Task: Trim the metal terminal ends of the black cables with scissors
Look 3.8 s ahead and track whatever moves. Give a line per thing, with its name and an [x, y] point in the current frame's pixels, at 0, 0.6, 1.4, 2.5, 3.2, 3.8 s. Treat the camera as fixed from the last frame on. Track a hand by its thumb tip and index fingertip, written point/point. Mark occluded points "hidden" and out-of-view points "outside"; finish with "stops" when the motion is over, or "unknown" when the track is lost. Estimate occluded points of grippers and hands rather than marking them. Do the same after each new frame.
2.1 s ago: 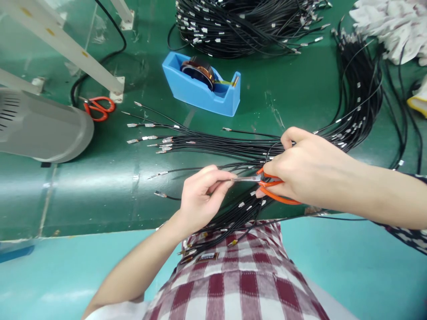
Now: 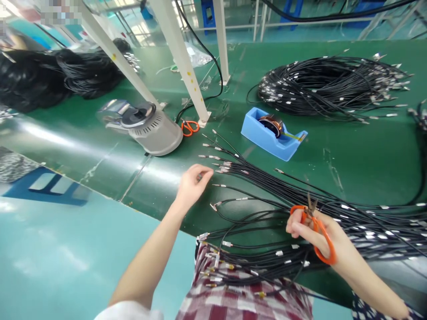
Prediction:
orange-handled scissors: [310, 225] [288, 219] [311, 223] [329, 257] [329, 267] [326, 266]
black cable with metal terminal: hidden [251, 205] [276, 219] [289, 246] [291, 251] [290, 251]
left hand: [213, 174]/[215, 175] [249, 202]/[245, 210] [277, 222]/[275, 221] [286, 245]/[294, 251] [287, 249]/[296, 255] [286, 247]/[293, 256]
right hand: [291, 225]/[295, 231] [264, 219]/[274, 216] [293, 231]/[313, 230] [323, 254]/[346, 258] [318, 273]/[359, 278] [317, 266]/[350, 276]

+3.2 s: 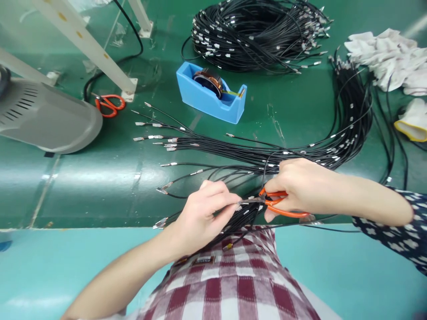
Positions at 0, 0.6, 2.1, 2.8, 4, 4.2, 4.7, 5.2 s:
orange-handled scissors: [272, 203] [270, 203] [245, 146] [247, 155] [270, 202] [270, 205] [266, 204] [270, 207]
black cable with metal terminal: [239, 203] [238, 203] [213, 164] [222, 177] [237, 200] stops
left hand: [235, 203]/[243, 205] [235, 201]/[241, 206] [214, 168]/[225, 171] [224, 180]/[226, 185] [231, 200]/[238, 201] stops
right hand: [264, 211]/[291, 203] [263, 206]/[286, 204] [220, 166]/[231, 152] [226, 174]/[236, 166] [265, 202]/[284, 202] [260, 216]/[285, 213] [260, 209]/[281, 204] [259, 224]/[283, 226]

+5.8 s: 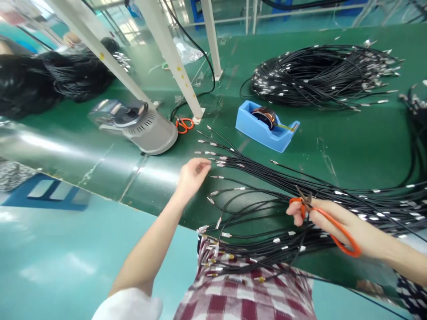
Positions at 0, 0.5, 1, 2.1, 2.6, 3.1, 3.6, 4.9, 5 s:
orange-handled scissors: [318, 216] [303, 191] [294, 207] [341, 242] [336, 235] [349, 224] [338, 218] [315, 220] [316, 221]
black cable with metal terminal: hidden [223, 167] [274, 192] [302, 227] [299, 221] [295, 208] [274, 184] [282, 210] [282, 211]
left hand: [213, 169]/[214, 170] [219, 169]/[218, 168] [276, 195]/[274, 202] [295, 225]/[302, 230] [288, 218]/[300, 222] [290, 208]/[303, 207] [277, 189]/[276, 183] [281, 213]/[284, 218] [282, 213]/[285, 219]
right hand: [307, 213]/[291, 215] [278, 198]/[285, 192] [270, 215]/[279, 206] [328, 243]/[362, 250] [319, 244]/[352, 250] [323, 229]/[353, 237] [312, 225]/[338, 232] [306, 222]/[335, 224] [306, 223]/[337, 226]

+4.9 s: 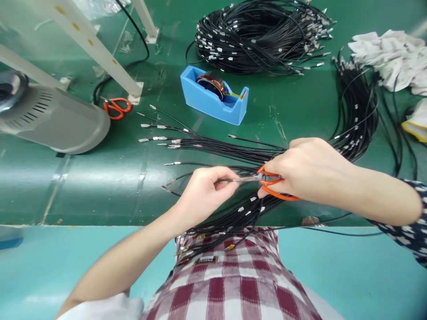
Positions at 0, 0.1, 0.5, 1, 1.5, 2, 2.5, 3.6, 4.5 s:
orange-handled scissors: [268, 181] [268, 182] [268, 187] [269, 191] [273, 176] [258, 173] [223, 171] [254, 160] [269, 182]
black cable with metal terminal: [237, 180] [237, 181] [239, 184] [239, 187] [203, 190] hidden hidden hidden hidden
black cable with metal terminal: hidden hidden hidden hidden hidden [175, 145] [170, 155] [221, 165] [236, 181]
left hand: [236, 183]/[240, 187] [237, 184]/[241, 188] [238, 186]/[242, 189] [235, 188]/[241, 190] [199, 186]/[201, 189] [173, 149]/[173, 144] [158, 141]/[158, 145] [218, 165]/[224, 167] [231, 181]/[236, 182]
right hand: [260, 186]/[283, 180] [260, 186]/[284, 182] [258, 195]/[283, 193] [262, 191]/[284, 190] [263, 182]/[263, 195] [245, 173]/[240, 179] [207, 177]/[213, 172] [238, 169]/[259, 167] [265, 184]/[284, 181]

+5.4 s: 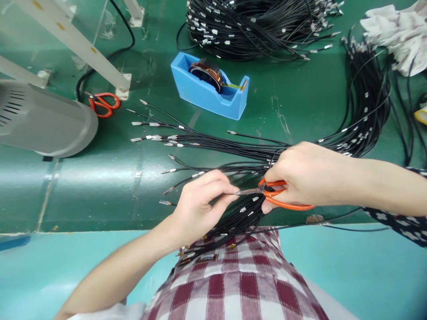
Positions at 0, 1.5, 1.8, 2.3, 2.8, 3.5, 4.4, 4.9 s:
orange-handled scissors: [272, 193] [261, 166] [268, 176] [269, 180] [269, 186] [270, 185] [252, 173] [242, 167]
black cable with metal terminal: [239, 193] [237, 173] [234, 176] [235, 180] [236, 182] [237, 183] [199, 203] hidden
left hand: [235, 191]/[241, 195] [227, 173]/[235, 172] [227, 176]/[235, 177] [229, 179]/[236, 182] [230, 182]/[237, 185] [230, 183]/[238, 187] [198, 203]/[199, 211] [166, 151]/[171, 147]
right hand: [266, 194]/[289, 195] [239, 176]/[255, 175] [254, 185]/[275, 176] [262, 180]/[279, 178] [257, 197]/[281, 193] [262, 188]/[284, 185] unknown

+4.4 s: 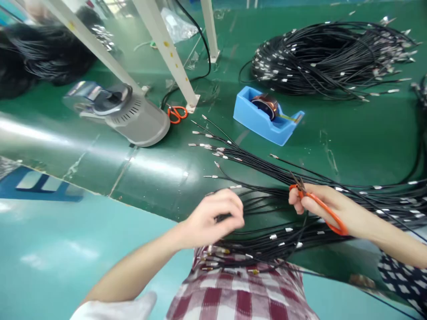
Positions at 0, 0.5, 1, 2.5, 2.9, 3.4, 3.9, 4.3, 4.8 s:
orange-handled scissors: [294, 203] [284, 193] [283, 188] [362, 258] [343, 254] [339, 257] [335, 252] [336, 252] [328, 255]
black cable with metal terminal: hidden hidden [216, 155] [306, 234] [304, 238] [303, 244] [299, 242] [298, 241] [292, 240]
left hand: [242, 216]/[241, 224] [213, 160]/[217, 158] [210, 157]/[210, 156] [297, 230]/[303, 235] [295, 233]/[303, 239] [295, 237]/[304, 247] [292, 236]/[300, 244] [292, 236]/[298, 244] [286, 236]/[293, 244]

